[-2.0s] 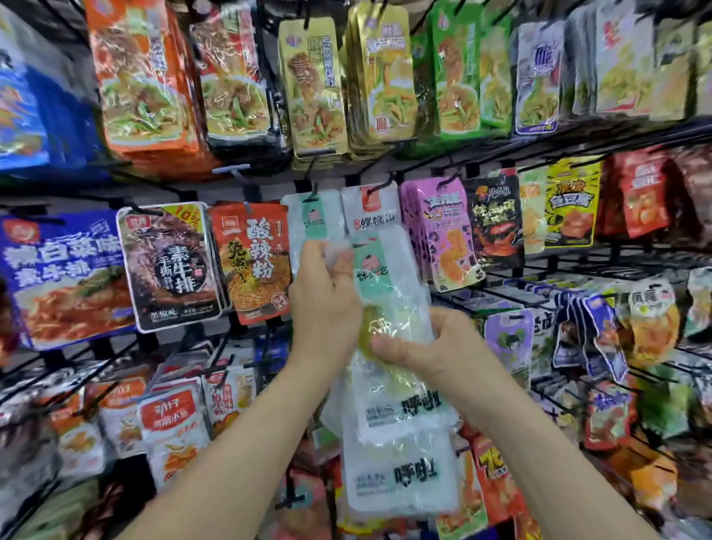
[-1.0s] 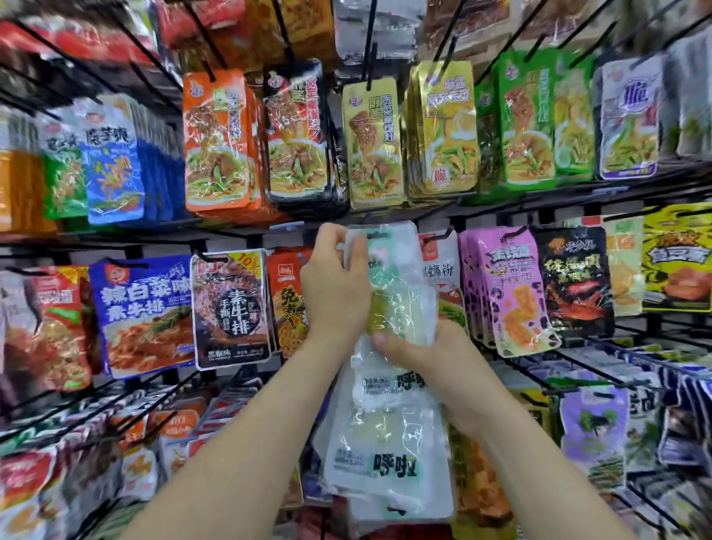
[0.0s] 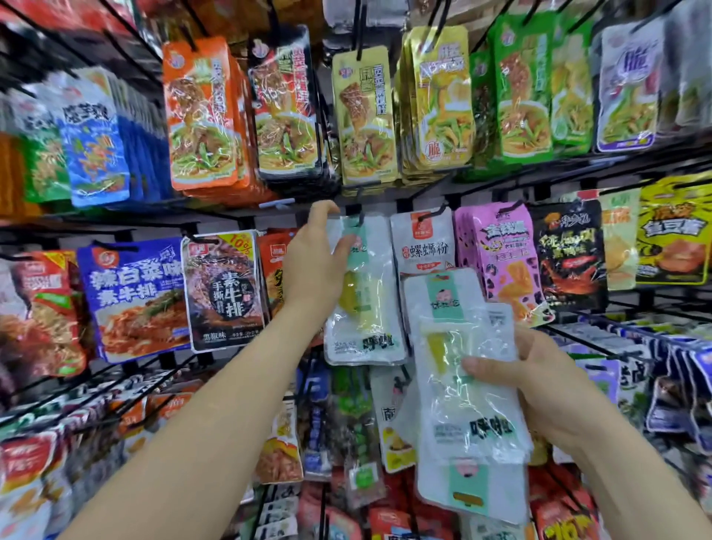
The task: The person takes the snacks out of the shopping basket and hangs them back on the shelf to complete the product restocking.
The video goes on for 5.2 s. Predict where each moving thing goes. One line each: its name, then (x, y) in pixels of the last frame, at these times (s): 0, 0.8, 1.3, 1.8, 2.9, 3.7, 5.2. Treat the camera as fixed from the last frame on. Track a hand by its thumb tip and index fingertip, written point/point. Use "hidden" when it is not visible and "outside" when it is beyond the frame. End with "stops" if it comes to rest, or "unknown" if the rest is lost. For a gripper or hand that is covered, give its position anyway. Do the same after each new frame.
white and mint snack packet: (365, 292) (378, 290) (362, 306) hidden hidden hidden hidden
white and mint snack packet: (467, 373) (482, 334) (437, 343) (365, 288) (363, 282) (380, 286) (355, 288)
white and mint snack packet: (473, 481) (503, 454) (468, 455) (475, 368) (487, 367) (485, 364) (464, 288)
white and mint snack packet: (407, 418) (420, 411) (393, 410) (410, 403) (422, 397) (426, 398) (311, 396)
left hand: (353, 231)/(336, 208) (384, 285)/(385, 241) (399, 244)/(399, 250) (356, 204)/(360, 201) (346, 208)/(352, 198) (363, 276)/(358, 254) (300, 339)/(337, 334)
right hand: (461, 375)/(450, 343) (478, 350)/(463, 318) (444, 352)/(435, 325) (454, 301)/(440, 308) (463, 296)/(450, 296) (453, 300)/(439, 305) (503, 260)/(510, 242)

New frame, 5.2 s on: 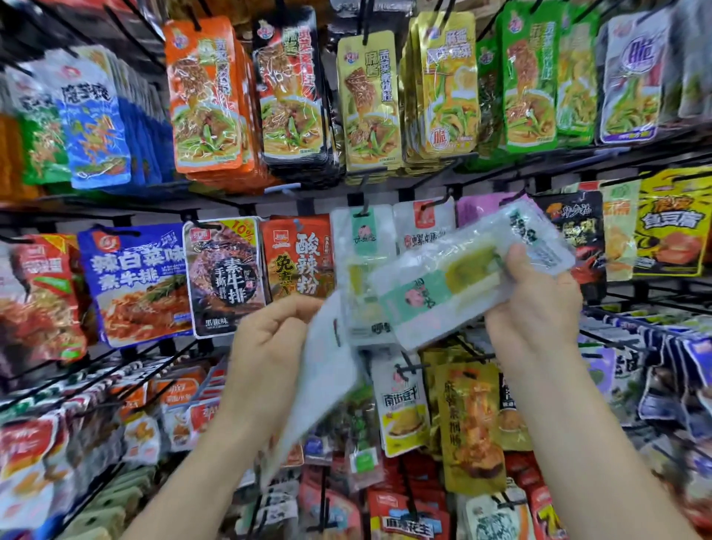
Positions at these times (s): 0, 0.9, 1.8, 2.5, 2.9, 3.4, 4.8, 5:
white and mint snack packet: (467, 276) (359, 357) (379, 296) (375, 283) (369, 276) (365, 276) hidden hidden
white and mint snack packet: (317, 379) (330, 312) (336, 276) (317, 338) (316, 340) (314, 349) (365, 322) (369, 283)
left hand: (306, 323)/(342, 319) (363, 243)/(362, 238) (335, 218)/(359, 195) (362, 287)/(352, 232) (360, 292)/(349, 231) (355, 296)/(342, 234) (347, 221)/(355, 212) (347, 197)/(358, 176)
right hand: (506, 248)/(513, 230) (389, 250)/(414, 207) (377, 212)/(373, 196) (367, 255)/(373, 211) (357, 274)/(370, 223) (355, 287)/(368, 228) (374, 233)/(365, 219) (384, 204)/(376, 187)

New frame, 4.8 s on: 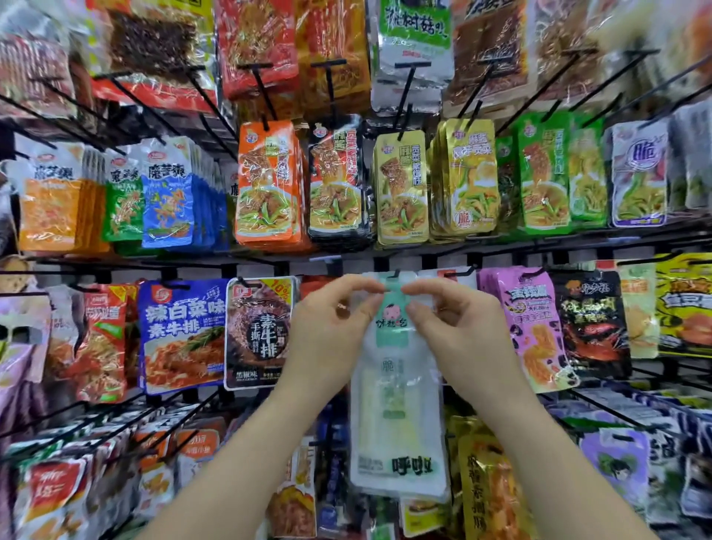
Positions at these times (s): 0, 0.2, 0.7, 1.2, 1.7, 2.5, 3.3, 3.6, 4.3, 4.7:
white and mint snack packet: (397, 390) (398, 351) (397, 350) (393, 331) (392, 335) (389, 330) stops
left hand: (381, 292)/(390, 286) (381, 269)/(391, 250) (392, 319)/(381, 267) (398, 368)/(379, 303) (405, 372)/(378, 310) (400, 388)/(398, 352) unknown
right hand: (405, 304)/(398, 291) (414, 277)/(407, 261) (397, 303)/(401, 269) (401, 342)/(400, 287) (388, 334)/(394, 286) (452, 366)/(441, 359) unknown

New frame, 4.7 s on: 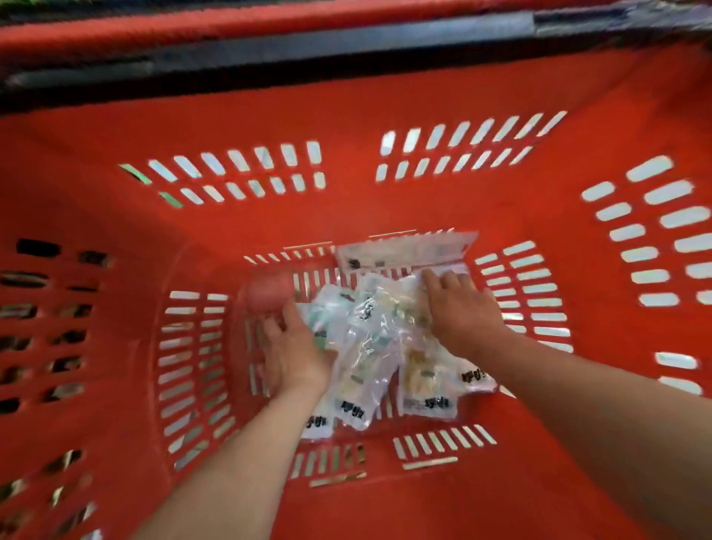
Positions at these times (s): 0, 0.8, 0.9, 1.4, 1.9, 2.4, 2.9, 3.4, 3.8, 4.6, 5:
white and mint snack packet: (323, 367) (351, 381) (350, 384) outside hidden hidden hidden hidden hidden hidden hidden
white and mint snack packet: hidden (360, 301) (359, 297) (196, 279) hidden hidden hidden hidden hidden hidden hidden
white and mint snack packet: hidden (424, 324) (427, 322) (572, 251) hidden hidden hidden hidden hidden hidden hidden
white and mint snack packet: hidden (436, 293) (443, 290) (679, 381) hidden hidden hidden hidden hidden hidden hidden
left hand: (330, 352)/(289, 303) (367, 359)/(358, 341) (369, 360)/(360, 340) (287, 492)/(242, 412) unknown
right hand: (437, 318)/(428, 264) (452, 333)/(451, 305) (465, 327)/(457, 301) (707, 304)/outside unknown

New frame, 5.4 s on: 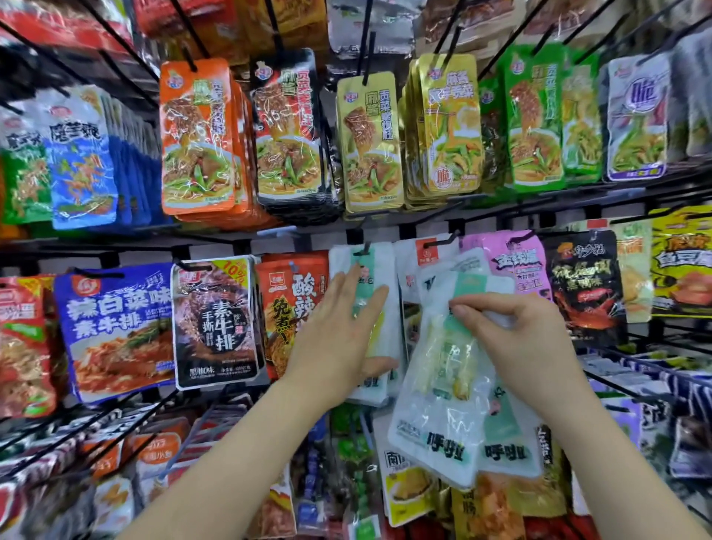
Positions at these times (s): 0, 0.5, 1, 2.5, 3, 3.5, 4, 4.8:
white and mint snack packet: (451, 379) (455, 380) (416, 353) (373, 394) (367, 337) (371, 333) (377, 320) (360, 294)
white and mint snack packet: (503, 401) (504, 425) (457, 413) (444, 383) (448, 347) (454, 353) (467, 369) (442, 366)
white and mint snack packet: (510, 451) (495, 466) (439, 478) (457, 465) (469, 440) (485, 443) (480, 459) (454, 470)
left hand: (395, 353)/(383, 277) (406, 323)/(394, 306) (377, 378)/(377, 361) (372, 313)/(357, 281) (353, 254)/(357, 224) (346, 278)/(348, 238) (394, 333)/(386, 268) (439, 303)/(403, 306)
right hand: (454, 307)/(447, 298) (482, 314)/(485, 306) (480, 316)/(478, 306) (400, 338)/(424, 340) (411, 315)/(415, 284) (422, 313)/(421, 285) (448, 326)/(450, 308) (418, 336)/(479, 250)

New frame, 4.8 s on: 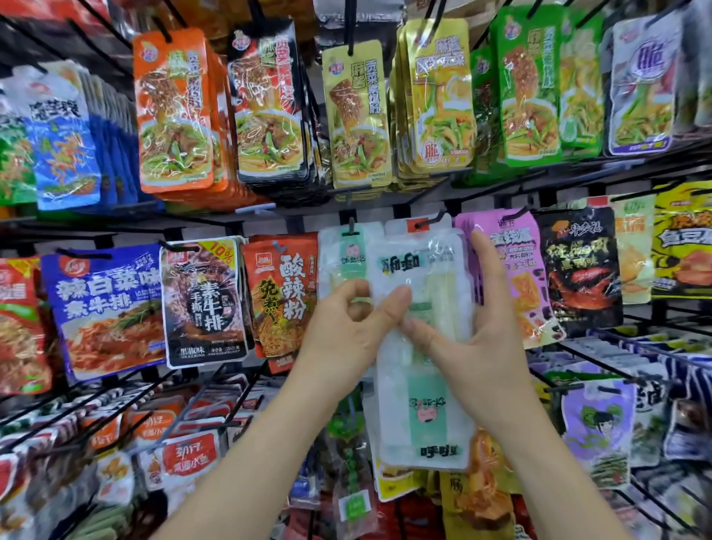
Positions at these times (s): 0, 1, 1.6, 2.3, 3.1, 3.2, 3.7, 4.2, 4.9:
white and mint snack packet: (424, 345) (456, 340) (354, 447) (369, 308) (363, 306) (362, 304) (353, 294) (356, 299) (358, 304)
white and mint snack packet: (432, 448) (357, 306) (326, 330) (262, 371) (333, 414) (338, 411) (349, 446) (353, 453) (347, 463)
left hand: (419, 281)/(389, 286) (348, 381)/(356, 350) (342, 336)/(319, 365) (207, 354)/(237, 356) (352, 292)/(344, 221) (348, 295)/(342, 221) (361, 348)/(335, 305) (373, 356)/(350, 322) (353, 348)/(334, 329)
right hand: (399, 316)/(464, 227) (490, 323)/(483, 294) (360, 365)/(396, 282) (351, 234)/(349, 207) (348, 279)/(358, 223) (345, 285)/(354, 229) (349, 312)/(364, 244) (362, 337)/(375, 288) (372, 333)/(381, 306)

